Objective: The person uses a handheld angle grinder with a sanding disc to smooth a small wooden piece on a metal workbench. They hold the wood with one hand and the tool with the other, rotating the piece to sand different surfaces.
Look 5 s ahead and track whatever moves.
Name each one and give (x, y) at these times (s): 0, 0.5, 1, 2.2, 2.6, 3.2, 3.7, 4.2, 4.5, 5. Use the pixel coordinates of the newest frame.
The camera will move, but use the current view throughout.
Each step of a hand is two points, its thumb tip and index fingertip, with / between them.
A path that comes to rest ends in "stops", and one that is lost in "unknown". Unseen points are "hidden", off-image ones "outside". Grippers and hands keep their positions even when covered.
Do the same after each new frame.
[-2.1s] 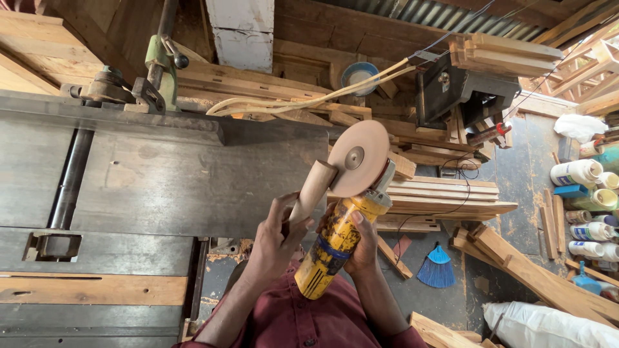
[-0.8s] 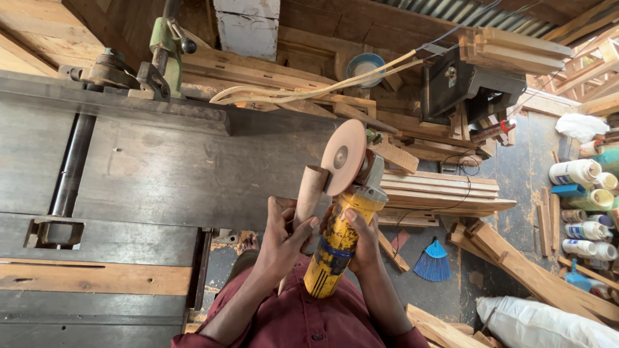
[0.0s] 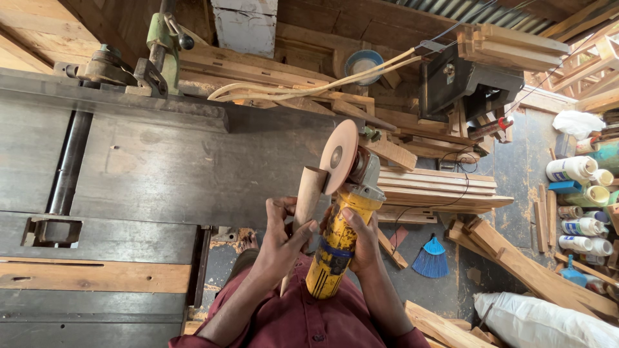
left hand: (313, 220)/(297, 202) (311, 222)/(295, 191) (305, 218)/(297, 196) (314, 216)/(300, 195) (303, 209)/(304, 192) (311, 210)/(296, 192) (308, 212)/(294, 190) (315, 211)/(298, 196) (306, 210)/(302, 192) (303, 206)/(296, 200)

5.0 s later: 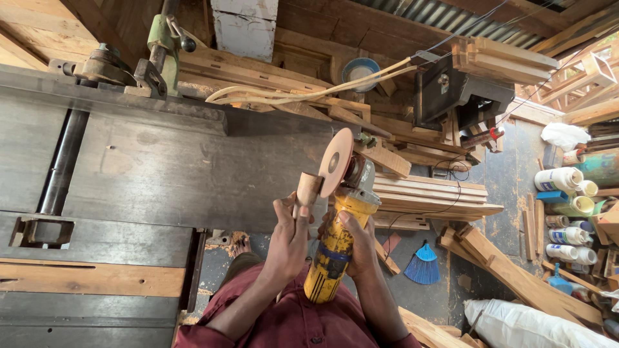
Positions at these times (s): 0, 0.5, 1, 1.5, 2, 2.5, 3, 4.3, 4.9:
left hand: (303, 208)/(296, 202) (313, 218)/(298, 206) (310, 214)/(297, 196) (305, 209)/(298, 202) (315, 214)/(301, 196) (312, 215)/(302, 204) (307, 215)/(301, 193) stops

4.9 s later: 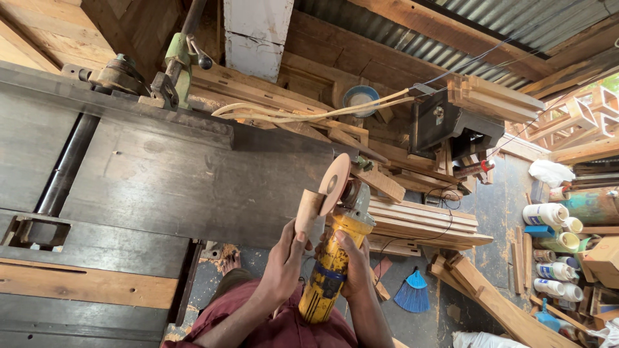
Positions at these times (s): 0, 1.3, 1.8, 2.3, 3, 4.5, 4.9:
left hand: (302, 231)/(305, 217) (305, 231)/(302, 227) (313, 232)/(310, 222) (313, 233)/(300, 219) (315, 234)/(302, 218) (315, 232)/(302, 216) (305, 227)/(301, 218)

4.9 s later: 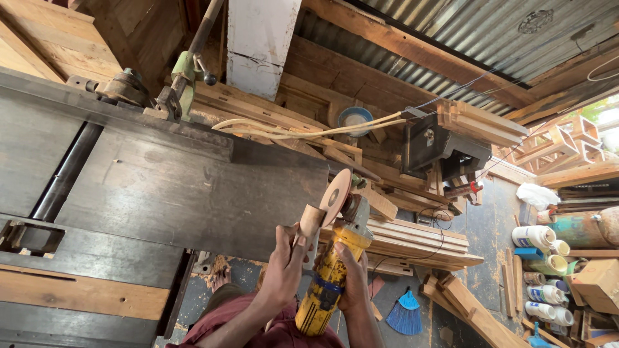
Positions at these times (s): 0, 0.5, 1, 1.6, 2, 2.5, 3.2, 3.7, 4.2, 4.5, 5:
yellow angle grinder with sanding disc: (341, 251) (342, 252) (343, 251) (369, 253) (448, 263) (471, 290) (486, 290) (457, 270) (360, 240) (355, 226) (355, 217)
tapered round wooden piece: (294, 257) (295, 259) (296, 257) (292, 222) (269, 222) (280, 234) (309, 241) (280, 231) (278, 214) (281, 203) (286, 196)
left hand: (303, 238)/(299, 230) (318, 249)/(304, 229) (305, 237)/(309, 238) (301, 224)/(298, 203) (281, 234)/(281, 207) (293, 249)/(288, 221) (315, 248)/(325, 239) (272, 239)/(272, 228) (272, 216)/(270, 194) (276, 192)/(271, 172) (286, 179)/(277, 159)
right hand: (339, 245)/(333, 238) (339, 246)/(333, 237) (340, 245)/(332, 237) (373, 246)/(365, 236) (451, 262)/(440, 243) (471, 286)/(453, 267) (493, 287)/(469, 275) (439, 271)/(450, 257) (352, 255)/(371, 233) (344, 241)/(367, 221) (346, 230)/(367, 213)

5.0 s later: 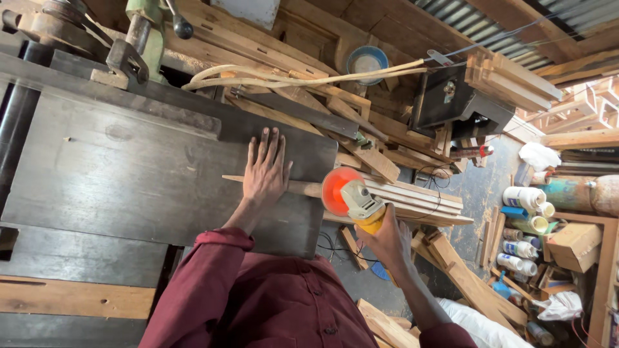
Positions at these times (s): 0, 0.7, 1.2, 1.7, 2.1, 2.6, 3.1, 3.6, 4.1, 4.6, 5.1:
yellow angle grinder with sanding disc: (368, 215) (362, 218) (360, 243) (356, 229) (353, 204) (354, 209) (355, 236) (357, 234) (352, 200) (352, 202) (356, 233)
tapered round wooden piece: (288, 186) (286, 192) (284, 214) (285, 199) (282, 175) (283, 180) (287, 204) (287, 202) (281, 174) (281, 170) (285, 197)
left hand: (289, 164)/(279, 137) (290, 177)/(281, 149) (293, 226)/(294, 196) (290, 194)/(287, 165) (285, 147)/(275, 121) (289, 158)/(278, 129) (294, 205)/(291, 174) (294, 200)/(293, 171) (283, 148)/(273, 120) (284, 140)/(273, 113) (291, 194)/(290, 164)
right hand: (357, 231)/(382, 210) (351, 235)/(377, 207) (347, 258)/(372, 239) (342, 244)/(368, 223) (339, 218)/(366, 194) (340, 225)/(368, 197) (344, 254)/(377, 224) (343, 250)/(377, 223) (340, 216)/(364, 194) (340, 218)/(366, 190) (344, 250)/(374, 222)

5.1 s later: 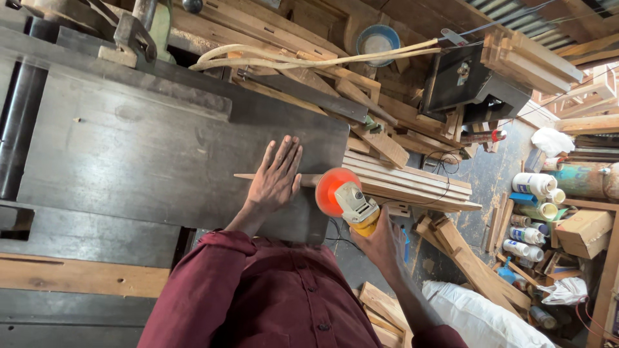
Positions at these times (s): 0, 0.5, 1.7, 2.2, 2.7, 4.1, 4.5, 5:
yellow angle grinder with sanding disc: (363, 216) (363, 231) (362, 200) (361, 236) (385, 255) (371, 216) (365, 189) (365, 186)
tapered round wooden piece: (292, 179) (291, 196) (294, 158) (291, 191) (292, 207) (294, 170) (291, 155) (289, 156)
left hand: (298, 176)/(297, 146) (296, 209)/(303, 181) (302, 134)/(294, 104) (297, 202)/(303, 174) (290, 229)/(296, 200) (299, 159)/(292, 132) (295, 123)/(281, 96) (292, 124)/(275, 98)
right hand: (351, 233)/(381, 205) (349, 249)/(375, 225) (349, 215)/(374, 196) (348, 253)/(373, 229) (367, 267)/(395, 249) (357, 231)/(384, 213) (353, 203)/(378, 178) (355, 202)/(379, 174)

